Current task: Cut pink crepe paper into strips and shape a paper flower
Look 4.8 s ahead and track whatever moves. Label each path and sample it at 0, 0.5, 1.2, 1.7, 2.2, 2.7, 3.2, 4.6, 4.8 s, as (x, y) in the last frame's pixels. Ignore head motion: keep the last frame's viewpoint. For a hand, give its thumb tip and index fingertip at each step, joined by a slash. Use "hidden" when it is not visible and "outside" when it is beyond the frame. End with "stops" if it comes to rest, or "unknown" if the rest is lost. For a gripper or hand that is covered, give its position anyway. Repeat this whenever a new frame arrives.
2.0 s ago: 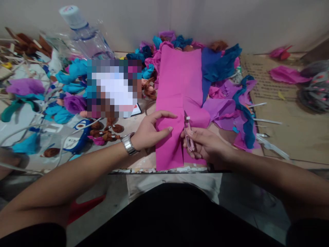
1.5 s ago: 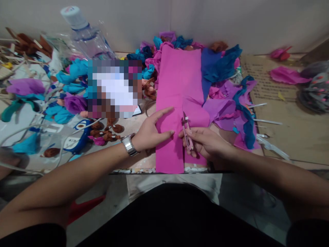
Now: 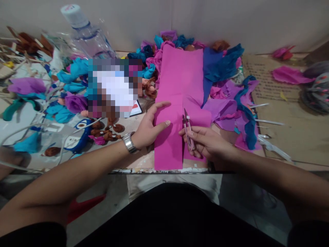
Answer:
left hand: (171, 123)/(170, 104) (171, 123)/(174, 110) (174, 127)/(178, 116) (173, 126)/(177, 115) (173, 127)/(178, 115) (174, 127)/(178, 115) (174, 127)/(177, 116) (174, 122)/(173, 107) (174, 125)/(174, 109)

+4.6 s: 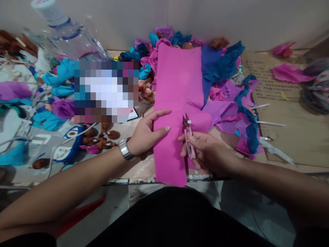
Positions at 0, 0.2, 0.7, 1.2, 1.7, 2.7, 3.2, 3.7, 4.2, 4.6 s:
pink crepe paper sheet: (176, 113) (176, 114) (177, 116) (176, 115) (174, 115) (174, 117) (175, 118) (174, 119) stops
left hand: (172, 128)/(171, 111) (173, 131)/(172, 113) (175, 135)/(175, 113) (173, 136)/(172, 110) (171, 134)/(171, 108) (171, 137)/(171, 110) (170, 134)/(170, 109) (173, 136)/(171, 110) (175, 138)/(171, 110) (176, 141)/(172, 110)
right hand: (186, 136)/(179, 140) (187, 134)/(179, 139) (190, 138)/(183, 148) (187, 139)/(183, 149) (184, 136)/(181, 144) (183, 135)/(186, 143) (182, 139)/(187, 145) (183, 138)/(187, 146) (185, 138)/(184, 149) (183, 140)/(184, 149)

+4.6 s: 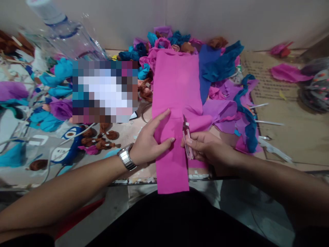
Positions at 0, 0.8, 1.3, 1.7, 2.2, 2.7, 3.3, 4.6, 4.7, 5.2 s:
pink crepe paper sheet: (175, 120) (176, 121) (176, 121) (176, 121) (175, 120) (175, 122) (176, 123) (178, 126) stops
left hand: (176, 141)/(172, 110) (175, 142)/(172, 111) (175, 142)/(172, 111) (176, 141)/(171, 111) (175, 140)/(172, 111) (174, 137)/(173, 114) (175, 138)/(173, 115) (175, 141)/(177, 119) stops

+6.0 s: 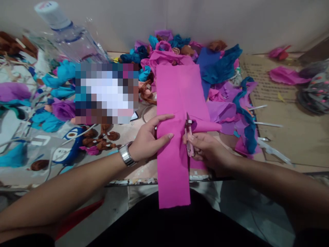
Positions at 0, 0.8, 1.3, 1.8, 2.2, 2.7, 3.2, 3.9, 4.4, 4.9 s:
left hand: (174, 136)/(173, 117) (176, 139)/(175, 118) (173, 128)/(171, 110) (173, 134)/(169, 110) (175, 137)/(172, 111) (174, 134)/(173, 115) (174, 136)/(173, 116) (175, 133)/(173, 115) (174, 132)/(171, 112) (174, 133)/(171, 111)

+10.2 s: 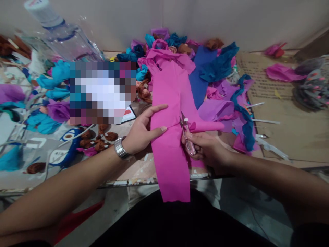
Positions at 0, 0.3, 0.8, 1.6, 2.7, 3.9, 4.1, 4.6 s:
left hand: (169, 129)/(168, 106) (169, 128)/(167, 105) (171, 132)/(170, 109) (168, 129)/(171, 110) (171, 133)/(173, 114) stops

